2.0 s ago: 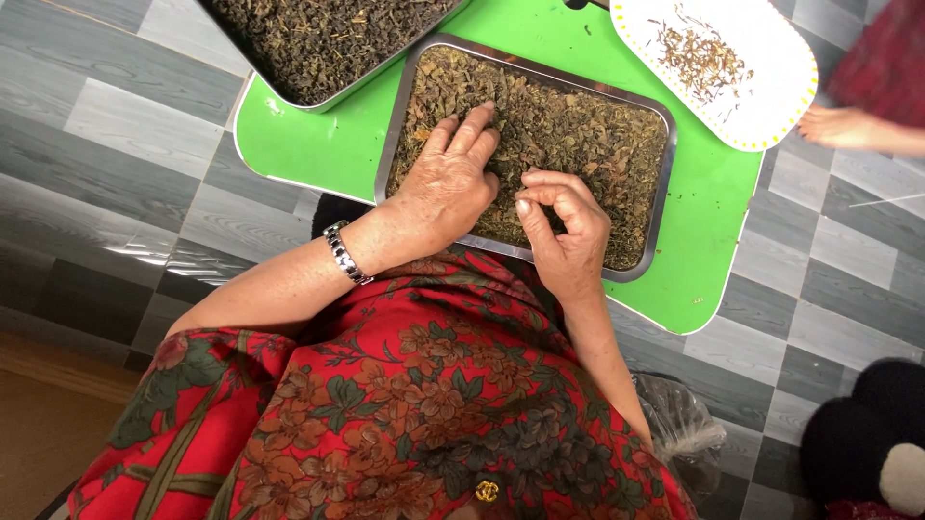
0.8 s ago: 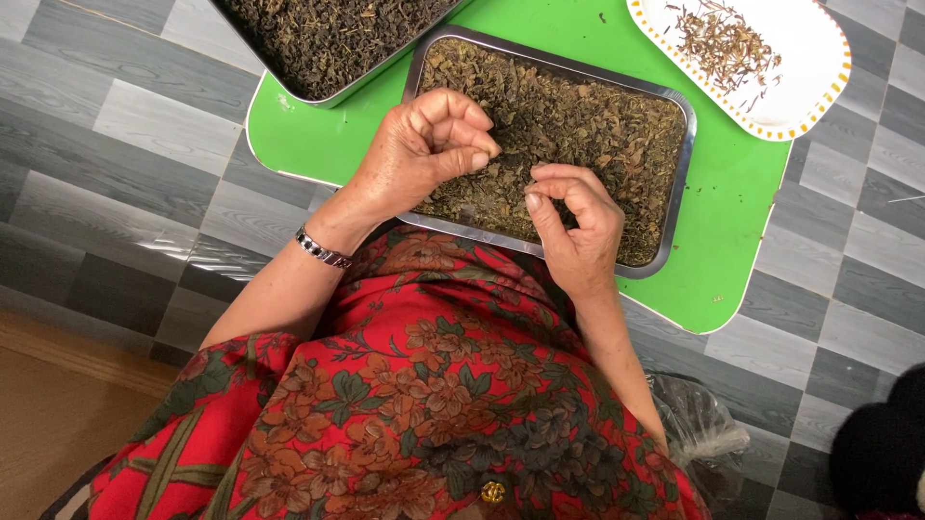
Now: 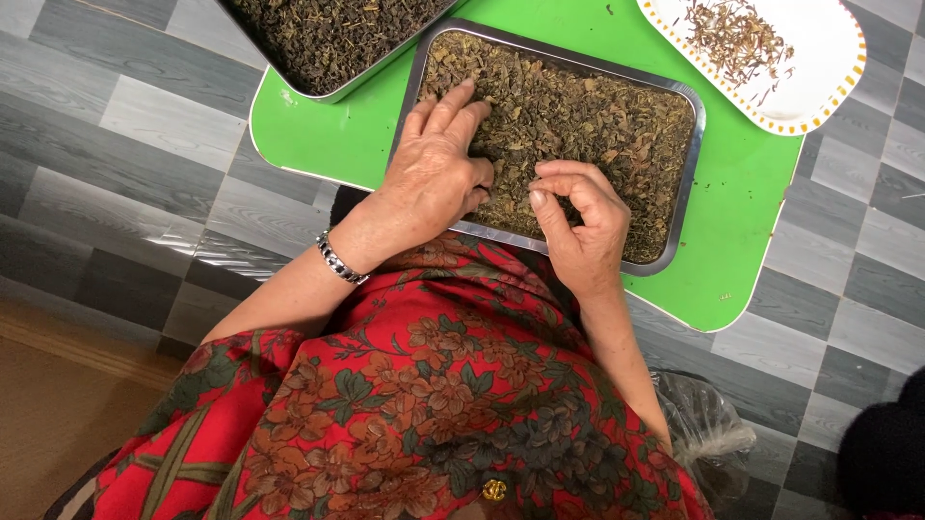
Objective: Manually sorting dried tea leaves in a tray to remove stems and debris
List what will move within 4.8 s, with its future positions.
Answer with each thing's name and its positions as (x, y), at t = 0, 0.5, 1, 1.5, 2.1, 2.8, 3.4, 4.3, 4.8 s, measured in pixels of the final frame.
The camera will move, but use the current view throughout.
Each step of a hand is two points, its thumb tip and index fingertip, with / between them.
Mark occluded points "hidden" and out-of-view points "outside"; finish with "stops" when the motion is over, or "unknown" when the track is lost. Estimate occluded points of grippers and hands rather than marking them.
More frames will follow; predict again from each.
thin pale tea stem: hidden hidden hidden hidden hidden hidden (489, 159) (522, 194) (534, 184)
left hand: (481, 201)/(478, 183) (491, 177)/(478, 188) (483, 167)/(479, 174) (477, 153)/(468, 150) (484, 168)/(482, 163) (480, 170)/(471, 178) (471, 155)/(469, 168) (514, 167)/(508, 188) (462, 163)/(458, 133)

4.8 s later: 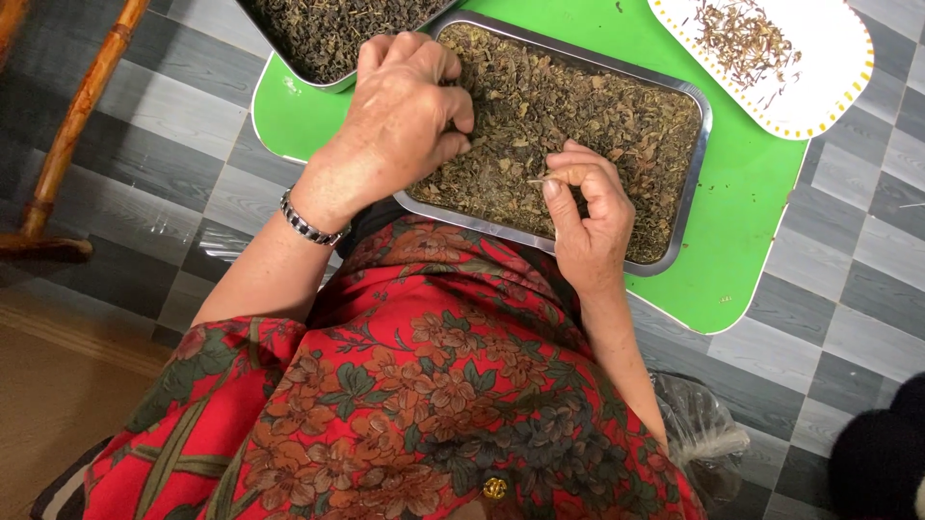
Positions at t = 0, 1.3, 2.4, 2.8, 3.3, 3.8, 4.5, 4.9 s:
left hand: (466, 156)/(463, 125) (489, 168)/(480, 154) (473, 182)/(459, 145) (468, 181)/(460, 165) (469, 178)/(465, 170) (475, 181)/(462, 169) (476, 174)/(479, 161) (461, 144)/(456, 140)

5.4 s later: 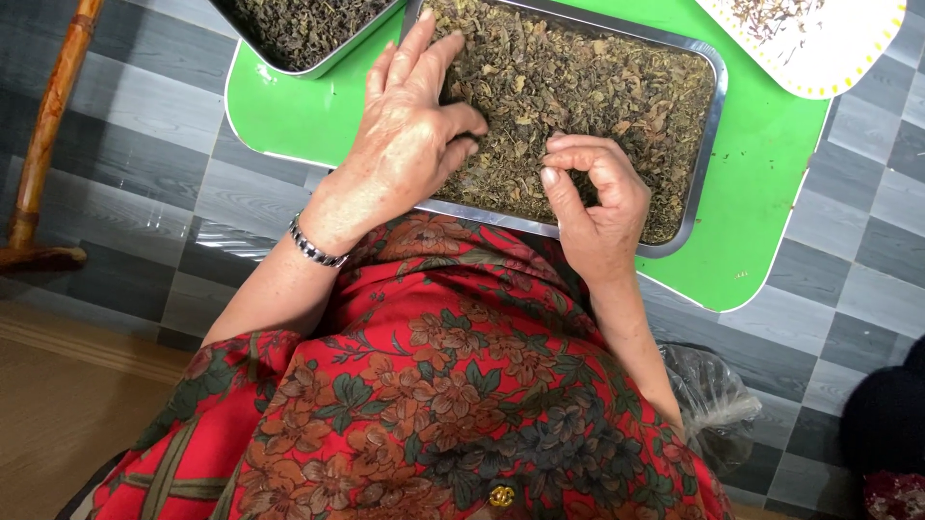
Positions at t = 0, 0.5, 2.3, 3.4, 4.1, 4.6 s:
left hand: (466, 151)/(480, 128) (492, 133)/(485, 138) unknown

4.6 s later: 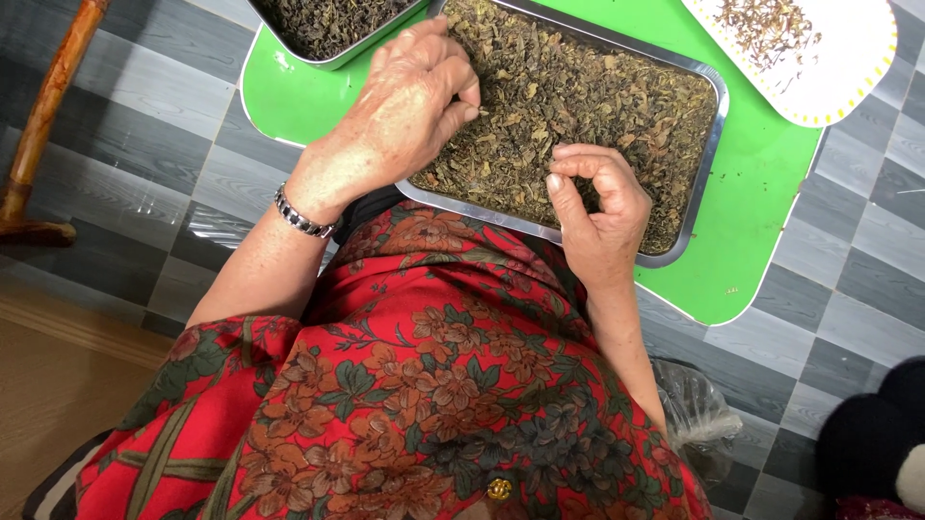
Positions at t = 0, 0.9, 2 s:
left hand: (472, 107)/(470, 100) (478, 171)/(474, 152) (481, 139)/(485, 132)

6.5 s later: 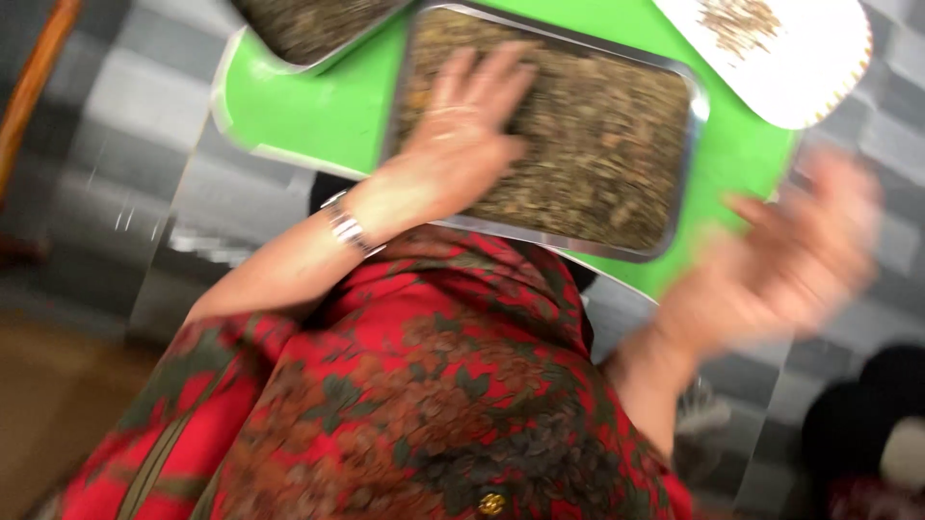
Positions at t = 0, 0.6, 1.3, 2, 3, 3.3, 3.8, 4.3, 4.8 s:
left hand: (519, 153)/(529, 84) (498, 200)/(513, 171) (456, 116)/(459, 109) (468, 132)/(487, 120) (515, 186)/(522, 169) (520, 174)/(530, 157) (497, 187)/(510, 159) (487, 173)/(487, 155) (484, 169)/(480, 174)
right hand: (767, 213)/(810, 198) (619, 143)/(642, 124) (628, 155)/(645, 143) (624, 155)/(636, 145) (621, 157)/(629, 149) (621, 160)/(628, 152) (621, 158)/(626, 150) (613, 159)/(619, 150) (588, 162)/(599, 150)

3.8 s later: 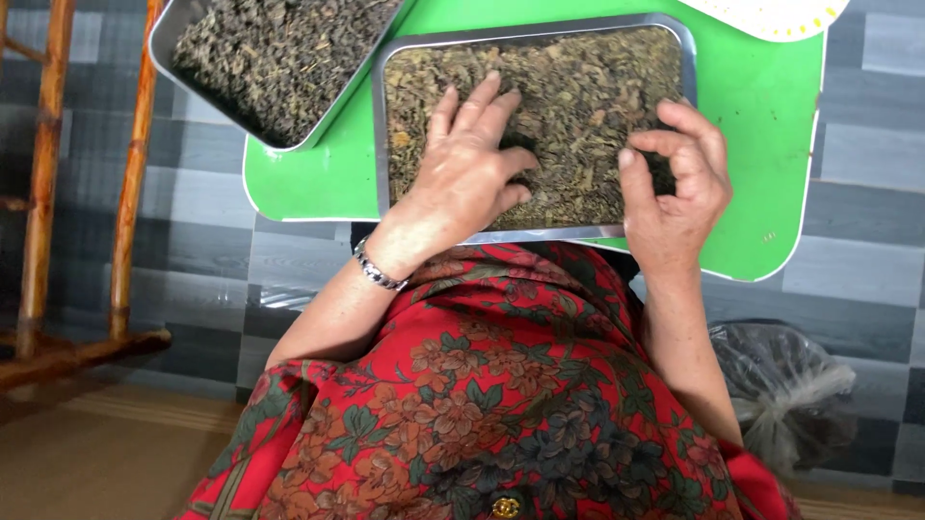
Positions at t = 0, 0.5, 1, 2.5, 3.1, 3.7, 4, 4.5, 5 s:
left hand: (521, 197)/(528, 168) (510, 185)/(507, 169) (503, 183)/(500, 188) (489, 247)/(471, 224) (498, 183)/(498, 168) (498, 182)/(509, 177) (467, 178)/(476, 190) (507, 175)/(494, 178) (505, 149)/(514, 134)
right hand: (632, 145)/(637, 136) (625, 148)/(629, 137) (603, 155)/(612, 141) (596, 151)/(607, 140) (657, 152)/(669, 128) (638, 179)/(650, 158) stops

